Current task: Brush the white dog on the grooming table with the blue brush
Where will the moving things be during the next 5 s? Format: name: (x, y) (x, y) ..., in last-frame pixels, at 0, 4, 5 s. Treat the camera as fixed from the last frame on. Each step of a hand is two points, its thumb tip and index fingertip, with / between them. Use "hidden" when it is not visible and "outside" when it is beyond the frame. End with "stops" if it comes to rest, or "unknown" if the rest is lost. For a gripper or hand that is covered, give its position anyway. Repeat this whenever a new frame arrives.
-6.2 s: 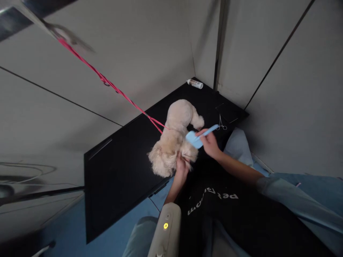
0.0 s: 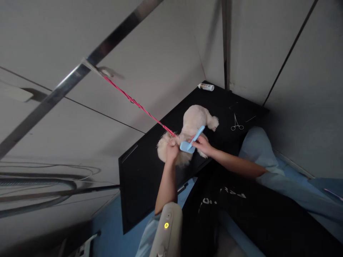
blue grooming brush: (191, 142) (200, 131) (188, 139)
left hand: (179, 144)/(177, 140) (169, 146)/(171, 143) (175, 145)/(174, 141)
right hand: (192, 137)/(194, 134) (198, 132)/(200, 135) (190, 131)/(192, 134)

